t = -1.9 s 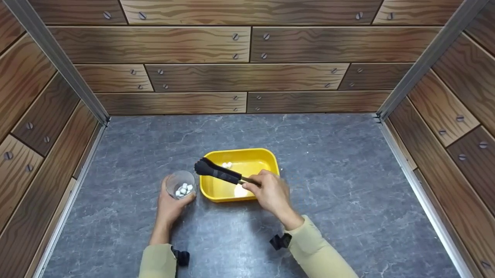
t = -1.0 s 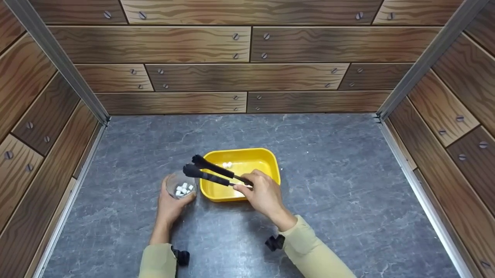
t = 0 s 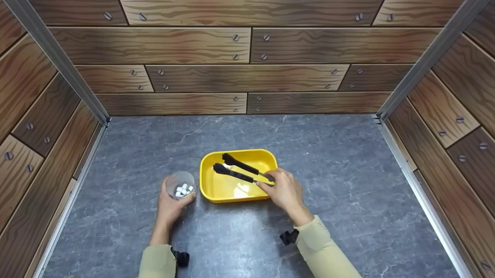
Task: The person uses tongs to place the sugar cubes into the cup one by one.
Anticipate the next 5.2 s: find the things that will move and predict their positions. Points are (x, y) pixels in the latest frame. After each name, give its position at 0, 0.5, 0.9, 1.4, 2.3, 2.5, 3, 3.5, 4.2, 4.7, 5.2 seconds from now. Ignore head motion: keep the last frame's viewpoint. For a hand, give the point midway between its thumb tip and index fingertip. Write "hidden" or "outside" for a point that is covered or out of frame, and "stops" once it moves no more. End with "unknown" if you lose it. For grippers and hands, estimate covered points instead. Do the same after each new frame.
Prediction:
black and metal tongs: (244, 171) (248, 172) (251, 173) (250, 172) (249, 173) (249, 173) (249, 173) (250, 172) (252, 170) (242, 169) (224, 174)
right hand: (267, 181) (272, 181) (273, 180) (271, 180) (268, 180) (269, 180) (269, 181) (269, 182) (273, 179) (264, 178) (248, 183)

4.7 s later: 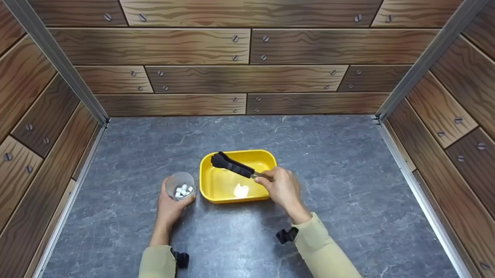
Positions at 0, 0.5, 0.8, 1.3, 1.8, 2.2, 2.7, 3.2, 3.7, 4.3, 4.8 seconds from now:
black and metal tongs: (241, 169) (224, 174) (216, 177) (217, 175) (223, 173) (231, 170) (239, 169) (243, 170) (245, 173) stops
right hand: (264, 179) (247, 184) (241, 186) (242, 184) (249, 182) (255, 180) (261, 177) (264, 178) (265, 181) stops

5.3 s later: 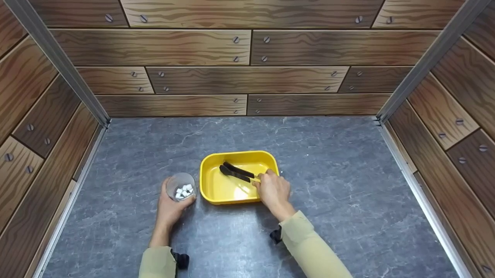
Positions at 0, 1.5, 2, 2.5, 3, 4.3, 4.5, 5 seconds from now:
black and metal tongs: (243, 175) (246, 170) (243, 170) (233, 172) (218, 176) (235, 171) (243, 170) (260, 166)
right hand: (262, 183) (266, 181) (265, 180) (255, 182) (242, 187) (259, 182) (266, 181) (281, 178)

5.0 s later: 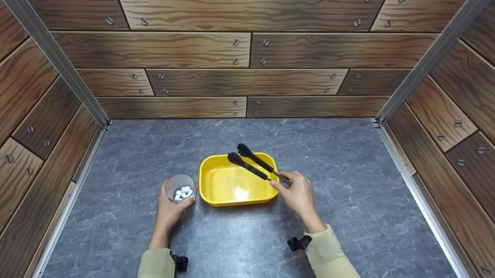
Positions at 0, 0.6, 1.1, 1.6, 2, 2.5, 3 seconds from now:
black and metal tongs: (259, 168) (283, 166) (300, 170) (303, 177) stops
right hand: (280, 179) (301, 180) (316, 185) (321, 191) (322, 193) (323, 196) (324, 197)

